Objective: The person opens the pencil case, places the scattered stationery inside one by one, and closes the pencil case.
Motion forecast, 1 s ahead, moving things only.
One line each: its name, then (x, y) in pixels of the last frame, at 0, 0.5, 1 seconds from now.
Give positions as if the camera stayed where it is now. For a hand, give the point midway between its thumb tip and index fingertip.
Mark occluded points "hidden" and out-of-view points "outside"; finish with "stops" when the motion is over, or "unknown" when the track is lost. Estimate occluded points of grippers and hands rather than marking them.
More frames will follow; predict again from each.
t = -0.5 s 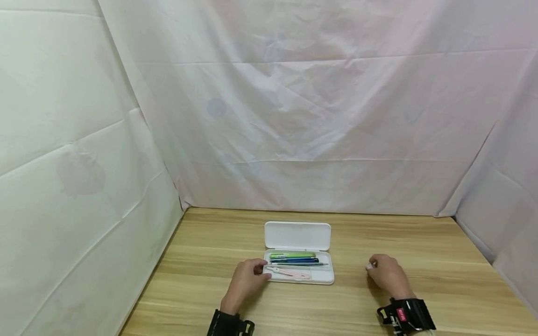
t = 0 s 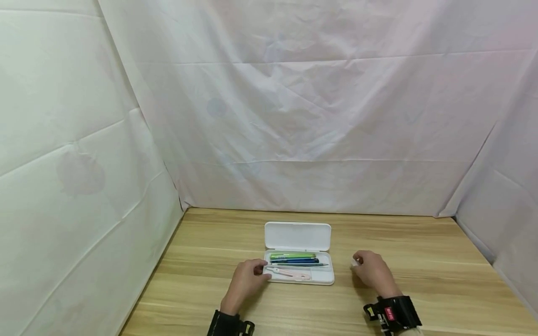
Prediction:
small white eraser: (355, 263) (341, 260) (329, 260)
right hand: (355, 266) (341, 263) (329, 264)

